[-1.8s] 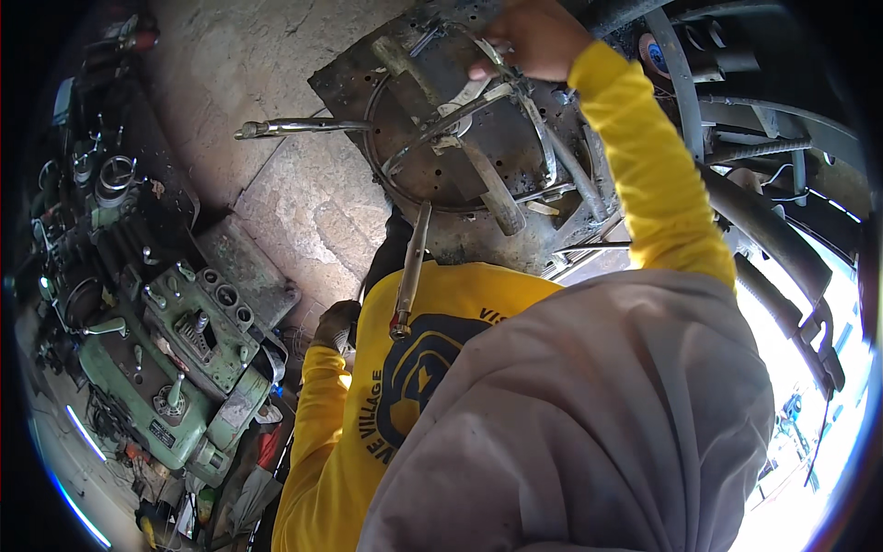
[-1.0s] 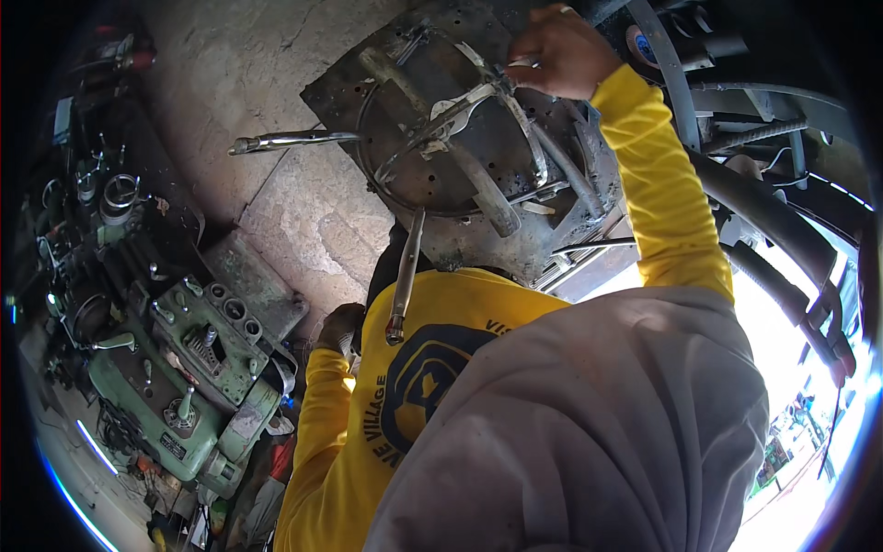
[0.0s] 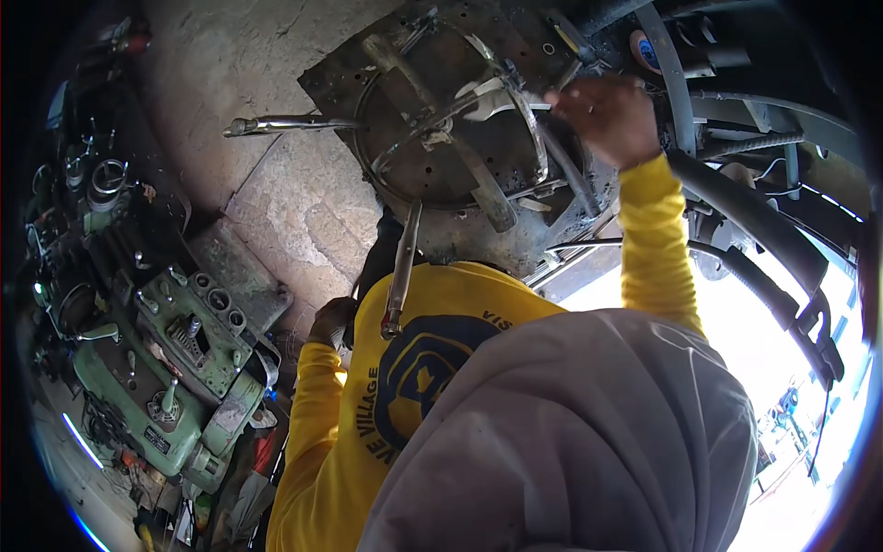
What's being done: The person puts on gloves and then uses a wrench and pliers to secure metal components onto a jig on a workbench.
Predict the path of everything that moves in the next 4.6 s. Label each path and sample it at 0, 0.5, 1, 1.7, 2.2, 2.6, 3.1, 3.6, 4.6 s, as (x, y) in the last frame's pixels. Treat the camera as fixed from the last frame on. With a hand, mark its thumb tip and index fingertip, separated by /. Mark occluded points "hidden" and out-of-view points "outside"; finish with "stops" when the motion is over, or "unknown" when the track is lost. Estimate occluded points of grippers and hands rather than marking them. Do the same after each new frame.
large silver open-end wrench: (513, 101) (465, 81) (497, 126) (475, 80) (495, 124) (494, 89) (461, 76) (500, 102) (601, 113)
left hand: (361, 317)/(359, 308) (356, 323)/(356, 313) (360, 313)/(358, 308) (355, 317)/(356, 314) (361, 307)/(359, 309) (357, 313)/(353, 310) (357, 318)/(353, 308) (358, 311)/(354, 304) (336, 275)/(336, 276)
right hand: (546, 99)/(564, 103) (501, 56)/(515, 46) (533, 118)/(545, 122) (508, 54)/(510, 41) (528, 117)/(543, 122) (519, 76)/(546, 66) (487, 44)/(495, 34) (531, 95)/(552, 94) (604, 153)/(617, 142)

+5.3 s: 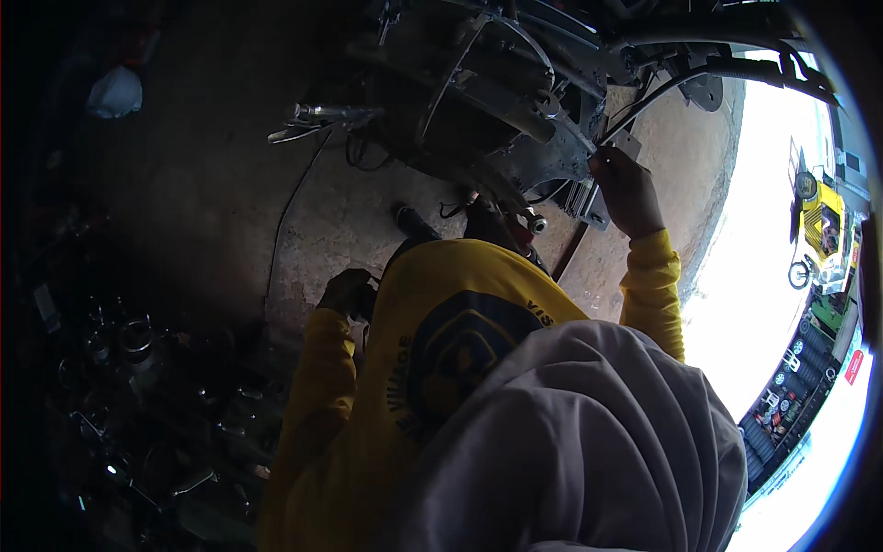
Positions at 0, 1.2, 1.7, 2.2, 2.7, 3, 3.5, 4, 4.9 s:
large silver open-end wrench: (577, 135) (524, 34) (493, 40) (486, 48) (461, 38) (464, 37) (444, 43) (466, 60) (464, 44)
left hand: (366, 273)/(370, 278) (346, 199)/(341, 189) (391, 140)/(371, 138) (388, 137)/(368, 139) (384, 142)/(368, 140) (390, 148)/(366, 146) (386, 146)/(366, 150) stops
right hand: (594, 163)/(596, 151) (567, 34)/(566, 28) (520, 27)/(522, 22) (509, 32)/(514, 26) (491, 16)/(496, 9) (487, 13)/(494, 6) (444, 6)/outside (488, 37)/(491, 29) (483, 21)/(488, 9)

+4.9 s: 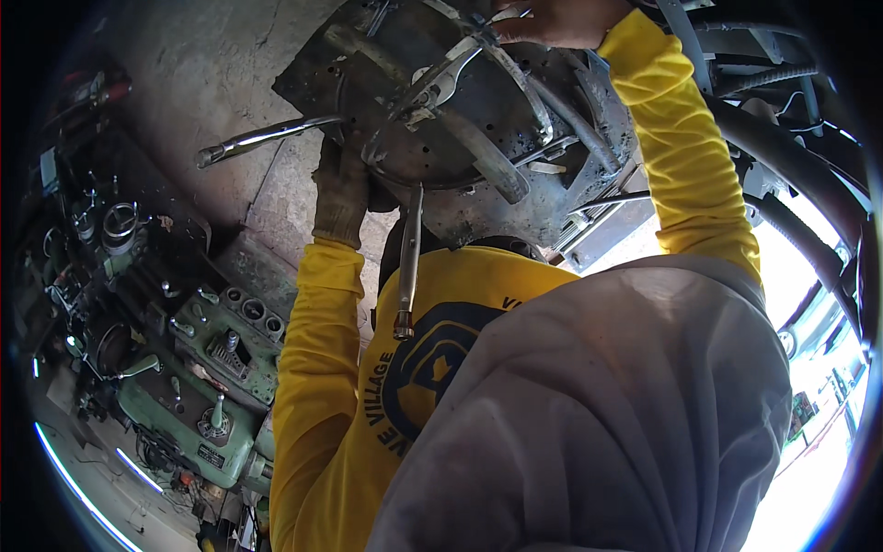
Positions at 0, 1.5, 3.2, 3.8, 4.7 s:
large silver open-end wrench: (465, 52) (502, 74) (446, 54) (489, 87) (443, 52)
right hand: (497, 31)/(516, 14) (544, 70)/(555, 67) (466, 12)/outside (530, 71)/(553, 83) (455, 9)/outside

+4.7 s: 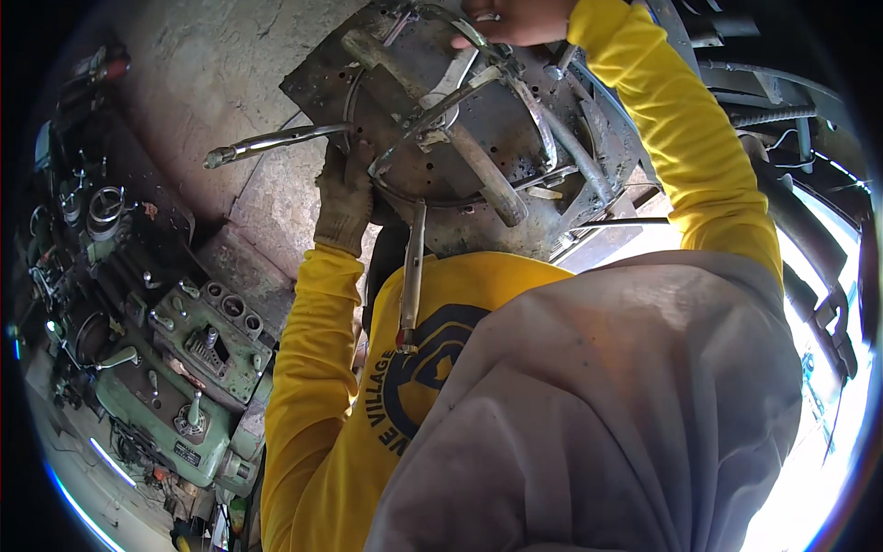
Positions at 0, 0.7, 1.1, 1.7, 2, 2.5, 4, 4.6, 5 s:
large silver open-end wrench: (458, 69) (489, 98) (503, 116) (472, 68) (462, 69) (486, 92) (499, 63) (489, 60) (506, 80)
left hand: (364, 143)/(353, 129) (360, 139)/(356, 126) (362, 137)/(351, 123) (361, 142)/(356, 129) (362, 143)/(353, 131) (363, 143)/(356, 127) (369, 143)/(362, 128) (373, 142)/(364, 131) (372, 146)/(372, 132)
right hand: (476, 28)/(489, 16) (537, 83)/(549, 80) (560, 105)/(563, 111) (507, 46)/(516, 27) (500, 42)/(479, 22) (522, 85)/(530, 63) (531, 43)/(556, 22) (526, 31)/(524, 4) (540, 70)/(552, 44)

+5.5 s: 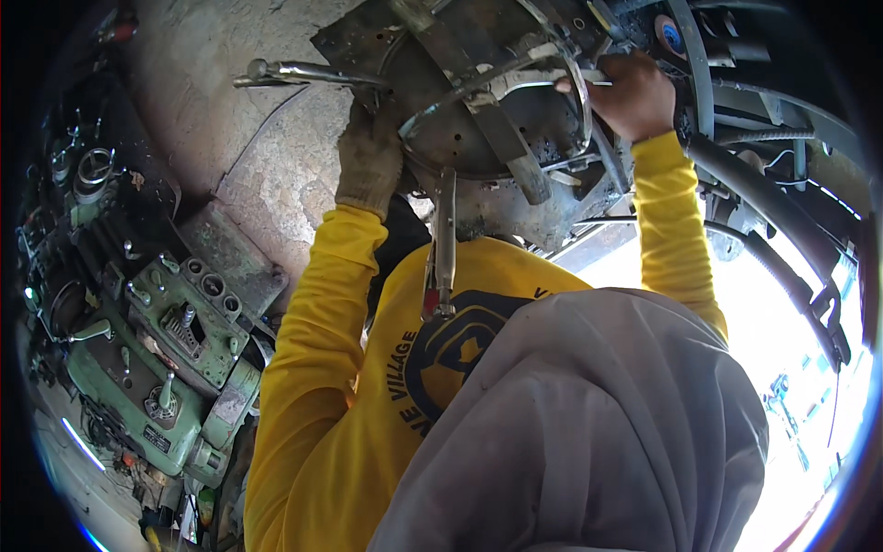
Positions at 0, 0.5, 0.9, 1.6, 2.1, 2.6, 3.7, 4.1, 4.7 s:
large silver open-end wrench: (535, 79) (562, 38) (588, 41) hidden hidden hidden (639, 67) stops
left hand: (394, 112)/(395, 96) (378, 123)/(374, 99) (307, 90)/(319, 70) (357, 136)/(394, 93) (341, 106)/(367, 89) (309, 85)/(322, 93) (390, 280)/(399, 265) (422, 274)/(428, 267) (413, 357)/(414, 343)
right hand: (563, 82)/(602, 71) (590, 56)/(619, 52) (618, 91)/(634, 83) (583, 293)/(589, 297) (555, 303)/(570, 302) (383, 227)/(394, 209) (403, 271)/(427, 250) (399, 255)/(406, 243) (477, 333)/(483, 308)

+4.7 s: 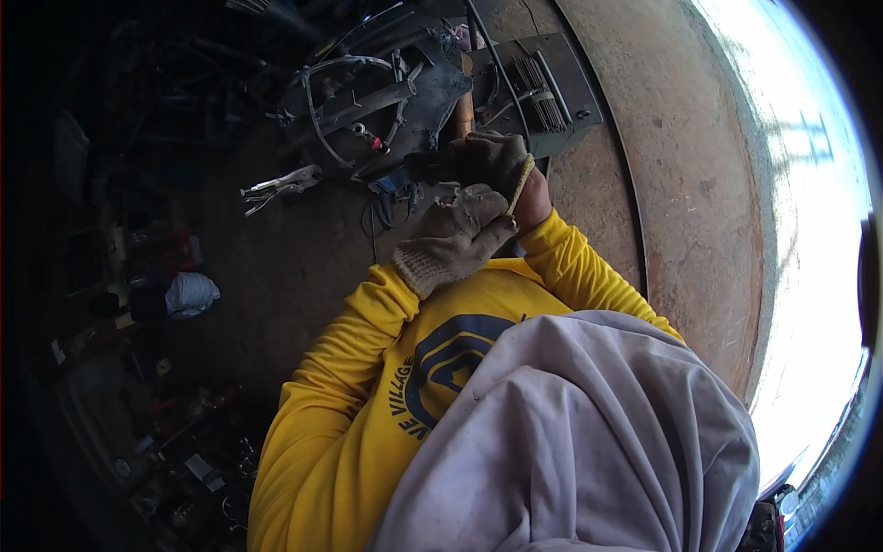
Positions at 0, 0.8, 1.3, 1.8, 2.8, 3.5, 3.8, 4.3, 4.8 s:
large silver open-end wrench: (353, 29) (353, 29) (353, 29) (353, 29) (353, 29) (353, 29) (353, 29) (353, 29) (326, 43)
left hand: (510, 223)/(500, 217) (513, 234)/(508, 225) (480, 208)/(475, 196) (476, 202)/(476, 195) (492, 216)/(486, 205) (423, 251)/(417, 247) (414, 315)/(414, 318) (440, 337)/(436, 342) (436, 332)/(432, 330)
right hand: (502, 150)/(480, 139) (463, 173)/(454, 159) (457, 246)/(455, 236) (443, 248)/(437, 230) (467, 242)/(475, 236) (497, 90)/(493, 102) (365, 3)/(362, 3) (375, 18)/(372, 18) (384, 16)/(373, 18)

